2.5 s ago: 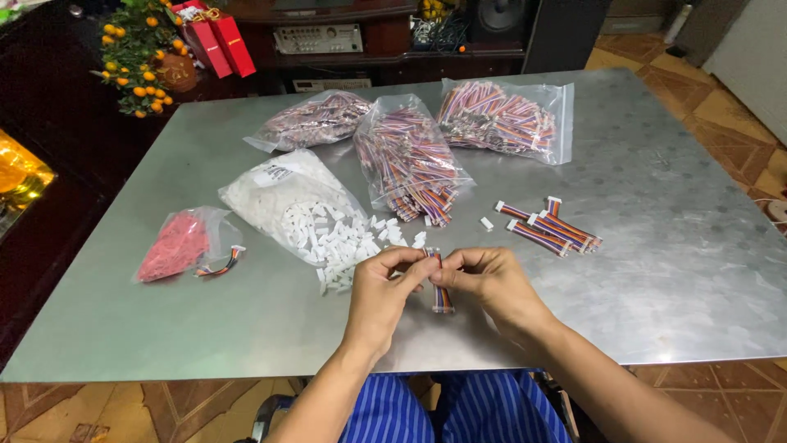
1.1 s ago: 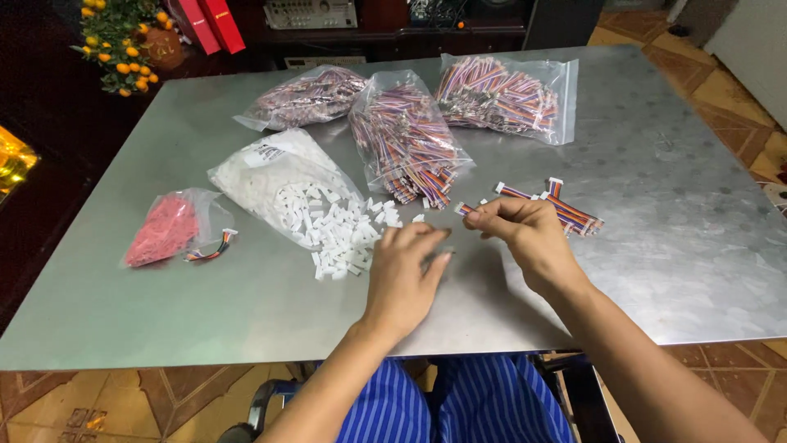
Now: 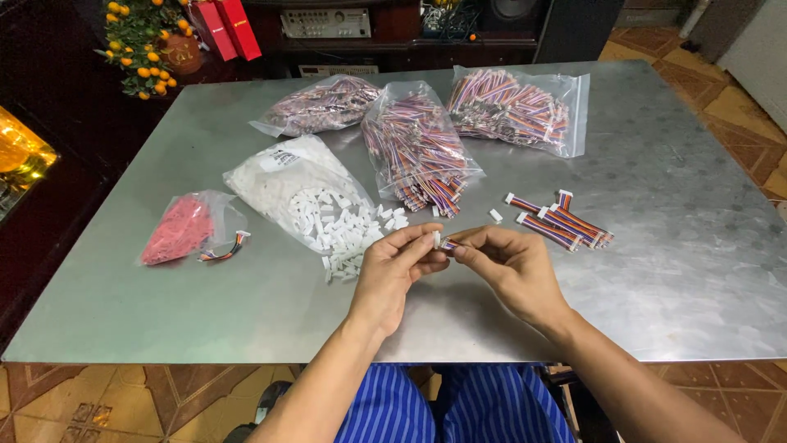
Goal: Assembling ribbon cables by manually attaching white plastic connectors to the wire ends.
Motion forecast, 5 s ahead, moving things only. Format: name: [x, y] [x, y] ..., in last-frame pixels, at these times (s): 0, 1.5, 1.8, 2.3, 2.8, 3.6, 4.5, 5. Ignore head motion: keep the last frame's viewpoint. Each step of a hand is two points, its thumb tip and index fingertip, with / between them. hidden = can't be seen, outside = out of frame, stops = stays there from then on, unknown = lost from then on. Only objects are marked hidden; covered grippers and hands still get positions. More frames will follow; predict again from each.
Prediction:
white plastic connector: [437, 240] [451, 250] [448, 252] [441, 248] [444, 248] [440, 248] stops
left hand: [432, 240]/[439, 230] [445, 255]/[449, 238] [443, 255]/[445, 242] [436, 252]/[440, 241] [440, 250]/[443, 238] [436, 241]/[445, 248] [434, 240]/[441, 257] [431, 237]/[435, 259]

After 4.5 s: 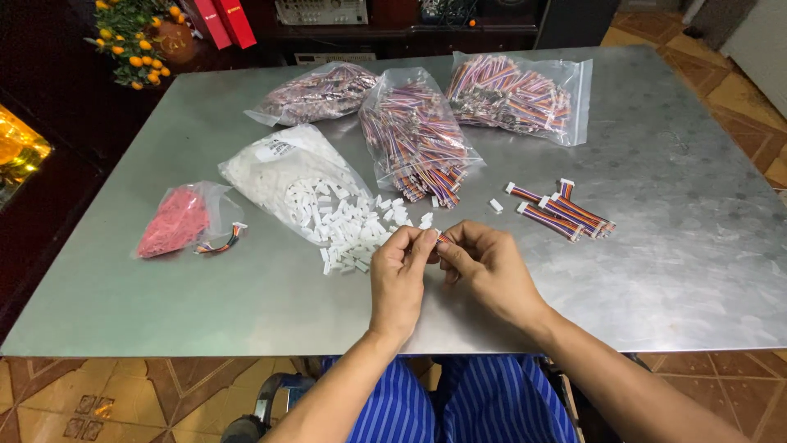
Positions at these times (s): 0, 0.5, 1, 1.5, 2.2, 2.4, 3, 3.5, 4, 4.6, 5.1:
short multicolored ribbon cable: [459, 250] [456, 250] [551, 218] [562, 236] stops
white plastic connector: [437, 235] [435, 236] [525, 204] [528, 211] [533, 220] stops
short multicolored ribbon cable: hidden hidden hidden [451, 192] [450, 220] [454, 226] [457, 242] [441, 263] [453, 269] [475, 236] [473, 236]
left hand: [432, 231]/[440, 249] [430, 229]/[434, 251] [403, 225]/[410, 227] [415, 233]/[418, 234] [436, 250]/[442, 247] [441, 255]/[447, 253] [450, 266]/[455, 268] [443, 242]/[438, 243] [441, 237]/[435, 242] [416, 267]/[412, 247] [426, 270]/[424, 258]
right hand: [437, 244]/[438, 254] [440, 246]/[438, 257] [505, 208]/[510, 199] [450, 201]/[450, 192] [438, 247]/[439, 242] [436, 251]/[442, 247] [447, 237]/[450, 241] [424, 264]/[433, 269] [435, 268]/[442, 273] [454, 230]/[455, 235] [453, 232]/[454, 235]

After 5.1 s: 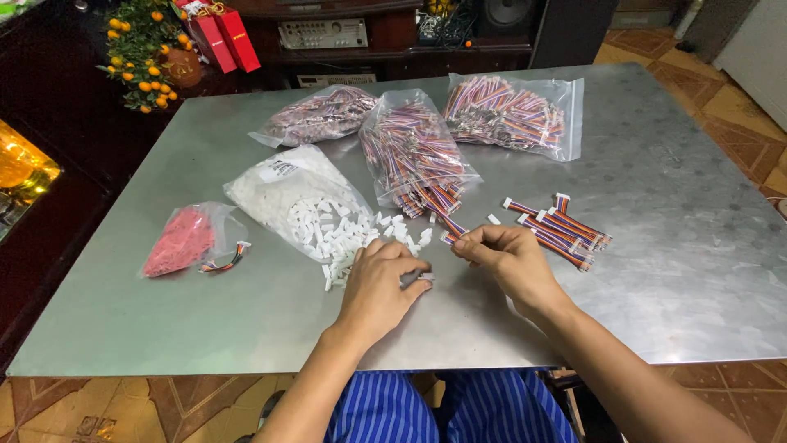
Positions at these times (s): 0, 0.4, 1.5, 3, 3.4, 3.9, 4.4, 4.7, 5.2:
short multicolored ribbon cable: [472, 250] [471, 250] [460, 252] [466, 261] [464, 263] stops
white plastic connector: [425, 277] [425, 268] [425, 238] [438, 253] [437, 256] [436, 256] [435, 254] stops
left hand: [427, 284]/[425, 272] [422, 275]/[416, 273] [422, 243]/[424, 233] [435, 261]/[438, 244] [433, 262]/[436, 248] [431, 259]/[435, 247] [431, 257]/[437, 246] [430, 255]/[434, 243] [427, 244]/[434, 245]
right hand: [452, 246]/[454, 249] [453, 248]/[453, 252] [449, 252]/[447, 257] [451, 260]/[453, 269] [450, 262]/[453, 272] [444, 258]/[445, 266] [441, 262]/[443, 265] [441, 268]/[446, 269] [436, 264]/[440, 259]

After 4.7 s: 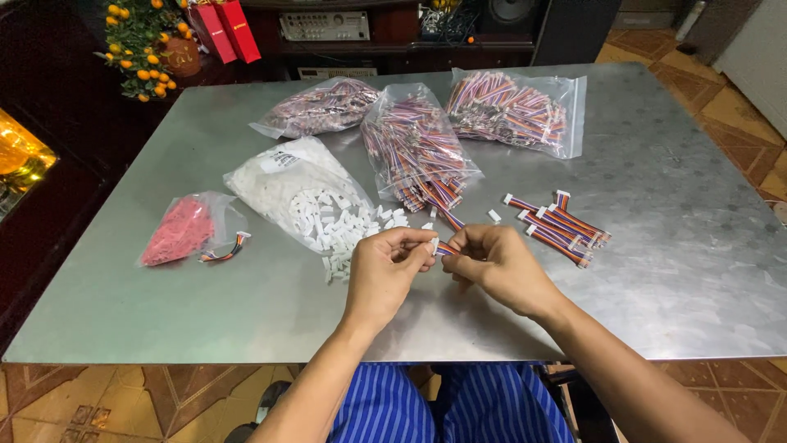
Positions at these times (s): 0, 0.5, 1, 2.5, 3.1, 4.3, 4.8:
short multicolored ribbon cable: [461, 255] [459, 255] [458, 254] [454, 258] [455, 256] [487, 244] [556, 227]
white plastic connector: [434, 246] [433, 242] [433, 242] [433, 242] [432, 240] [459, 232] [525, 214]
left hand: [431, 248]/[435, 236] [428, 237]/[435, 239] [433, 235]/[442, 242] [434, 238]/[436, 253] [428, 233]/[428, 253] [435, 245]/[431, 247] [416, 248]/[419, 240]
right hand: [442, 262]/[446, 263] [437, 257]/[441, 252] [441, 245]/[441, 252] [439, 245]/[436, 254] [434, 253]/[435, 260] [467, 242]/[464, 244] [474, 246]/[468, 236]

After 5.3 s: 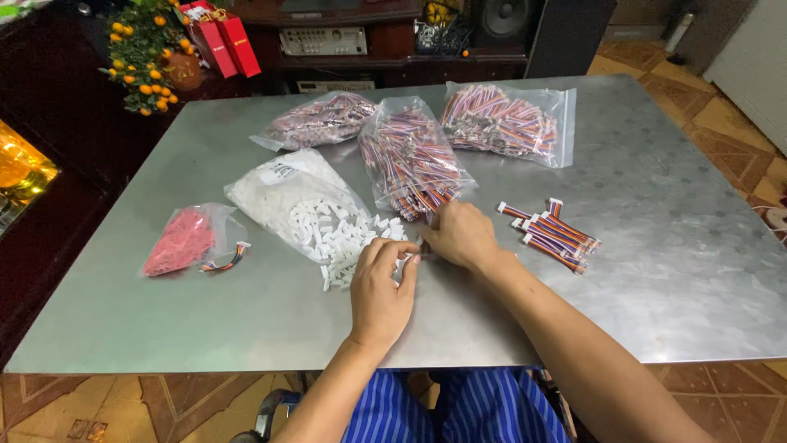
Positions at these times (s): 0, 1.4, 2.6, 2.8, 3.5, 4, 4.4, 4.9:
short multicolored ribbon cable: [435, 221] [458, 259] [481, 313] [485, 286] [509, 251] [489, 268] [469, 279] [469, 280]
left hand: [415, 258]/[415, 252] [451, 288]/[459, 291] [467, 274]/[460, 278] [459, 256]/[459, 264] [471, 278]/[458, 270] [438, 274]/[438, 260] [431, 259]/[438, 250] [434, 260]/[440, 250]
right hand: [419, 233]/[437, 237] [441, 281]/[444, 281] [448, 303]/[458, 311] [458, 272]/[460, 280] [487, 242]/[487, 247] [468, 260]/[468, 266] [455, 271]/[454, 278] [452, 271]/[455, 281]

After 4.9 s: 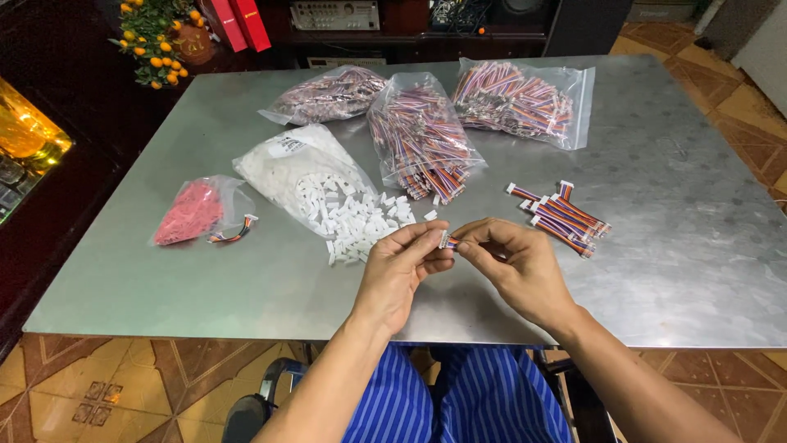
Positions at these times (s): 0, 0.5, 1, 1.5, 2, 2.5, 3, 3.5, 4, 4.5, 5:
left hand: [438, 235]/[445, 226] [446, 243]/[450, 232] [440, 250]/[446, 233] [451, 252]/[454, 236] [447, 252]/[451, 238] [444, 251]/[449, 238] [447, 248]/[448, 238] [436, 236]/[442, 241] [446, 241]/[449, 252] [443, 233]/[444, 254] [441, 238]/[444, 257]

